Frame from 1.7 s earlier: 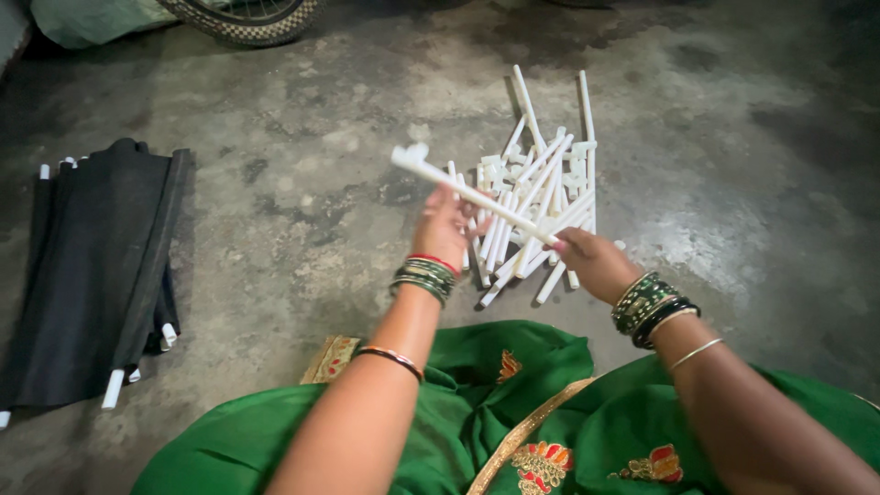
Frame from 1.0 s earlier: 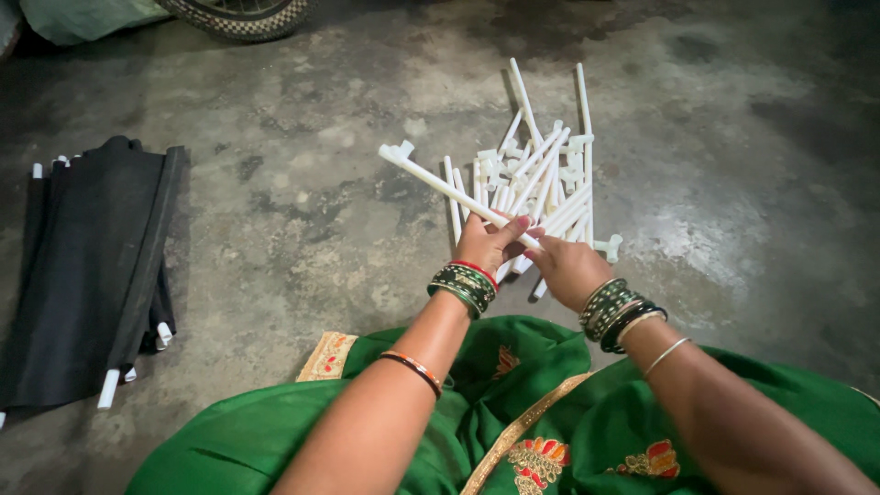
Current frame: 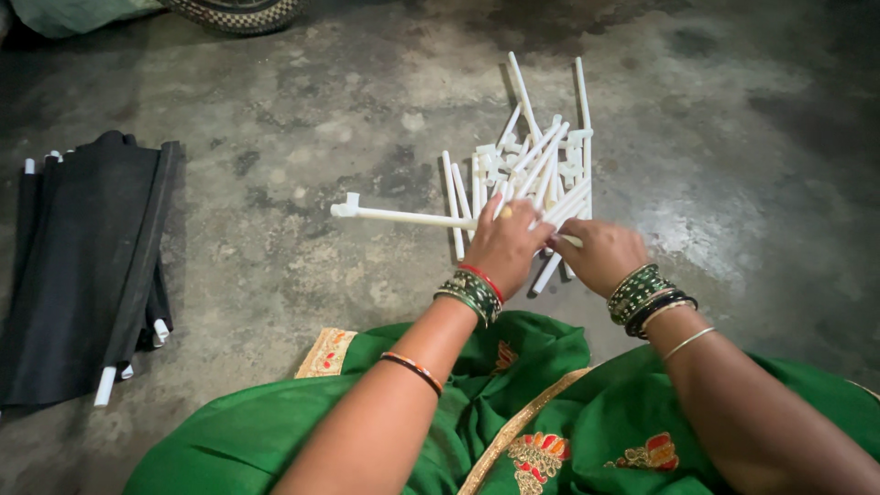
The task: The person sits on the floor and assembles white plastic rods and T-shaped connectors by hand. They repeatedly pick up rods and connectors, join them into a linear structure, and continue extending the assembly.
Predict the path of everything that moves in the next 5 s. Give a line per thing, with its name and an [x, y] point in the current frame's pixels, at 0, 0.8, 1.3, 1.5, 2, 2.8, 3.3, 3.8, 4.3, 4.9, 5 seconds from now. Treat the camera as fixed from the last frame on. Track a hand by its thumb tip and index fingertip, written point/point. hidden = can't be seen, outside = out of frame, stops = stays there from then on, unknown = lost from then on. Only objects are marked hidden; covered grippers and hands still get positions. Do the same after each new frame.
long white rod assembly with connectors: [474, 224] [439, 258] [436, 259] [434, 262] [442, 261] [471, 237] [507, 208] [555, 130] [696, 102] outside [638, 48]
white plastic T-connector: [610, 240] [610, 240] [610, 240] [609, 245] [612, 253] [659, 190] outside outside hidden outside outside
left hand: [536, 237]/[545, 227] [485, 251]/[503, 230] [483, 241]/[495, 230] [480, 240]/[495, 228] [489, 246]/[503, 231] [542, 208]/[567, 183] [638, 196]/[676, 161] [825, 187]/[815, 134] outside outside outside/[850, 71]
right hand: [552, 242]/[563, 239] [554, 286]/[543, 286] [582, 261]/[566, 251] [611, 254]/[611, 238] [606, 262]/[618, 250] [672, 180]/[636, 168] [856, 139]/[792, 121] outside outside outside outside

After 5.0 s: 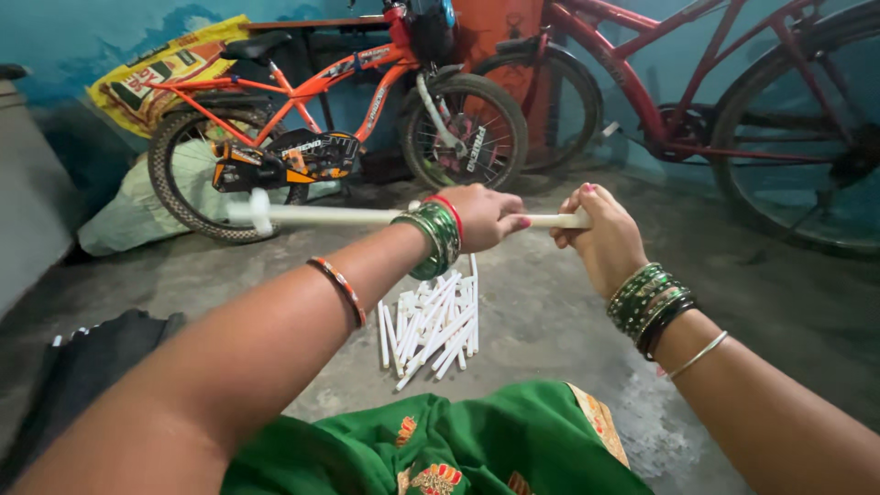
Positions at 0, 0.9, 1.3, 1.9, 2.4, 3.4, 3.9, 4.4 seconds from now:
long white rod assembly with connectors: [419, 219] [384, 267] [365, 251] [364, 289] [351, 307] [362, 335] [327, 330] [347, 357]
left hand: [527, 223]/[513, 220] [466, 253]/[460, 265] [467, 264]/[453, 260] [457, 273]/[447, 273] [440, 291]/[434, 303] [436, 309]/[439, 327] [424, 314]/[409, 317] [421, 326]/[418, 333]
right hand: [590, 187]/[575, 203] [478, 224]/[486, 222] [497, 226]/[494, 248] [466, 227]/[473, 241] [445, 252]/[449, 267] [442, 270]/[444, 284] [447, 280]/[446, 301] [432, 290]/[434, 299]

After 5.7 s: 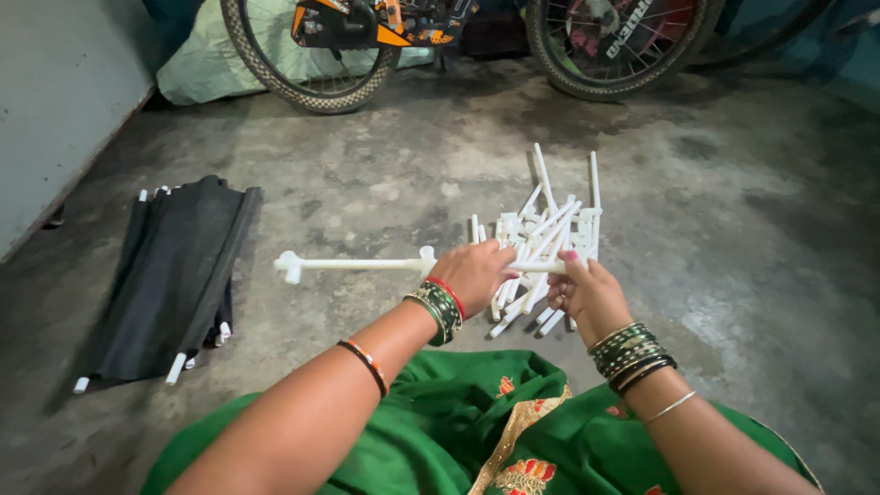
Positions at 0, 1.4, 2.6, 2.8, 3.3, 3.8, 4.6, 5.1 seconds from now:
long white rod assembly with connectors: [429, 264] [531, 273] [537, 282] [538, 288] [542, 296] [545, 294] [476, 280] [452, 287]
white plastic T-connector: [571, 265] [677, 279] [688, 249] [693, 275] [696, 259] [697, 258] [619, 277] [589, 293]
left hand: [521, 276]/[511, 262] [526, 275]/[521, 270] [565, 289]/[540, 263] [566, 299]/[532, 271] [554, 281]/[535, 298] [557, 280]/[532, 303] [502, 271]/[481, 282] [505, 298]/[493, 272]
right hand: [573, 258]/[559, 258] [583, 263]/[559, 265] [584, 262]/[568, 259] [659, 251]/[634, 269] [665, 241]/[638, 283] [659, 239]/[638, 282] [638, 258]/[614, 272] [608, 268]/[586, 282]

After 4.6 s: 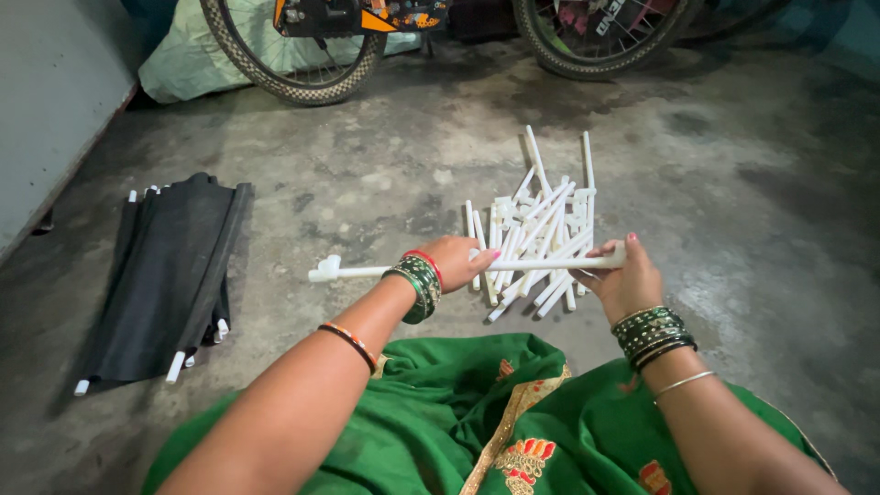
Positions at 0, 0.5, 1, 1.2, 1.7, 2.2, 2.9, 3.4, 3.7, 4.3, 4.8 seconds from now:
long white rod assembly with connectors: [472, 265] [448, 274] [389, 270] [382, 275] [390, 285] [394, 273] [427, 265] [438, 270] [397, 256] [400, 261] [401, 264]
white plastic T-connector: [615, 256] [585, 274] [509, 234] [499, 236] [496, 238] [490, 212] [510, 184] [534, 211] [514, 215] [523, 243] [523, 246]
short white plastic rod: hidden hidden hidden hidden [500, 265] [539, 233] [534, 243] [546, 257] [605, 257] [599, 247] [601, 245]
left hand: [497, 254]/[477, 267] [502, 282]/[488, 256] [453, 256]/[457, 254] [447, 256]/[448, 256] [448, 262]/[450, 262] [447, 250]/[440, 246] [481, 242]/[475, 242] [496, 256]/[485, 254] [471, 240]/[461, 240] [476, 258]/[466, 255] [477, 259]/[470, 255]
right hand: [633, 236]/[609, 251] [603, 248]/[582, 262] [537, 277]/[533, 274] [509, 299]/[506, 281] [496, 292]/[500, 283] [578, 228]/[571, 225] [596, 241]/[585, 244] [566, 254]/[563, 256] [628, 252]/[623, 255] [627, 239]/[626, 238] [624, 235]/[627, 235]

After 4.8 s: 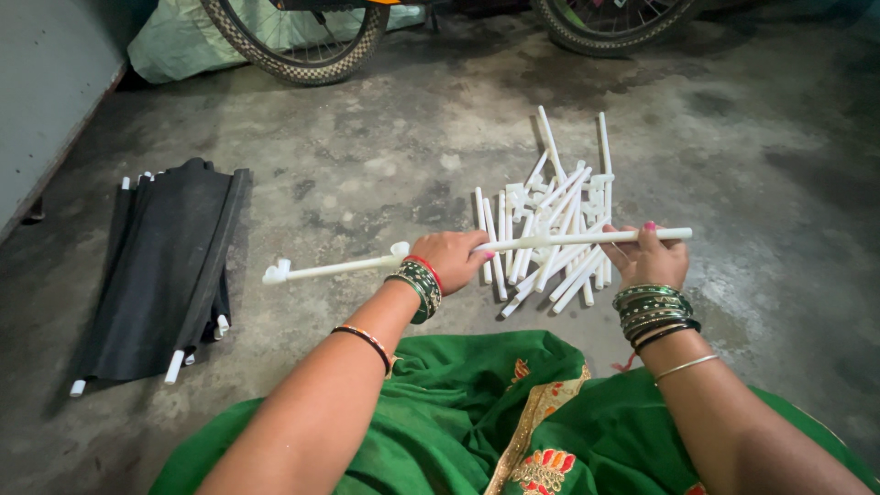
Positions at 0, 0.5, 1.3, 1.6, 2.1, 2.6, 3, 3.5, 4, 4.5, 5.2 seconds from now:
long white rod assembly with connectors: [410, 257] [384, 271] [355, 254] [351, 257] [355, 247] [359, 277] [358, 246] [358, 258] [354, 234] [366, 278] [356, 249]
white plastic T-connector: [540, 238] [513, 246] [496, 247] [493, 251] [500, 266] [496, 260] [505, 272] [503, 261] [502, 271] [504, 259] [511, 269]
short white plastic rod: [622, 237] [591, 240] [563, 250] [570, 258] [560, 280] [573, 261] [566, 287] [580, 273] [562, 292] [580, 258] [579, 284]
left hand: [491, 252]/[482, 247] [514, 254]/[501, 252] [509, 257]/[503, 247] [502, 260]/[497, 249] [500, 277]/[504, 259] [504, 272]/[504, 256] [502, 281]/[508, 261] [510, 272]/[503, 249] [505, 285]/[500, 260] [514, 272]/[511, 245] [512, 283]/[510, 254]
right hand: [648, 226]/[651, 226] [613, 227]/[620, 229] [582, 240]/[641, 196] [539, 265]/[543, 255] [548, 280]/[550, 280] [532, 269]/[544, 260] [535, 287]/[537, 283] [537, 275]/[543, 270] [530, 286]/[530, 285] [535, 266]/[544, 258] [538, 281]/[541, 274]

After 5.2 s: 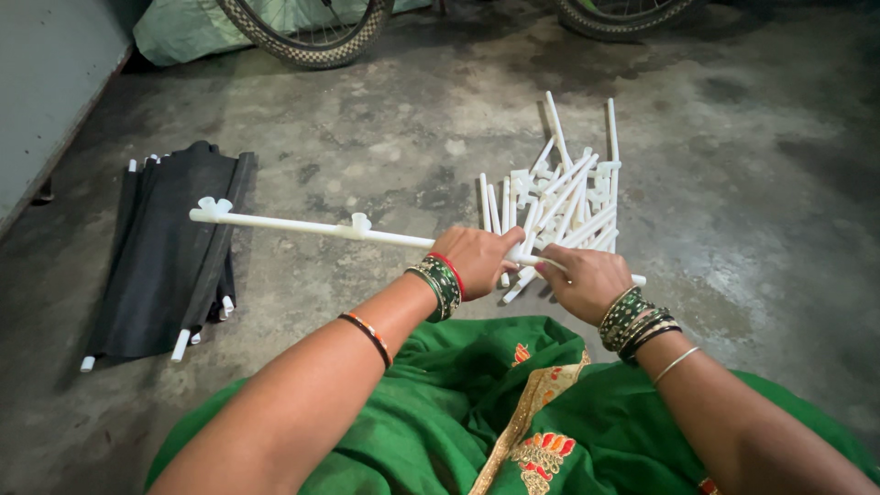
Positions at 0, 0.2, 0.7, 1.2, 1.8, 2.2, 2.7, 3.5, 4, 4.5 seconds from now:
long white rod assembly with connectors: [360, 232] [364, 231] [355, 224] [322, 263] [335, 278] [339, 286] [331, 269] [332, 269] [335, 268] [340, 262]
white plastic T-connector: [514, 254] [515, 252] [502, 235] [455, 221] [455, 225] hidden hidden hidden hidden hidden
short white plastic rod: [583, 271] [584, 268] [568, 248] [517, 214] [520, 212] [517, 197] [536, 212] [539, 225] [543, 226] [550, 237]
white plastic T-connector: hidden hidden hidden hidden hidden [562, 223] [601, 232] [600, 232] [623, 240] [619, 235]
left hand: [515, 269]/[514, 240] [516, 267]/[514, 235] [496, 243]/[512, 238] [459, 236]/[469, 226] [464, 239]/[471, 228] [475, 229]/[468, 221] [487, 236]/[476, 228] [493, 245]/[480, 234] [495, 247]/[483, 236] [500, 255]/[488, 245]
right hand: [542, 267]/[545, 261] [538, 265]/[542, 256] [570, 232]/[569, 231] [571, 254]/[572, 239] [546, 256]/[546, 258] [575, 211]/[576, 210] [613, 222]/[599, 212] [604, 238]/[600, 218] [632, 229]/[638, 223] [635, 231]/[615, 217]

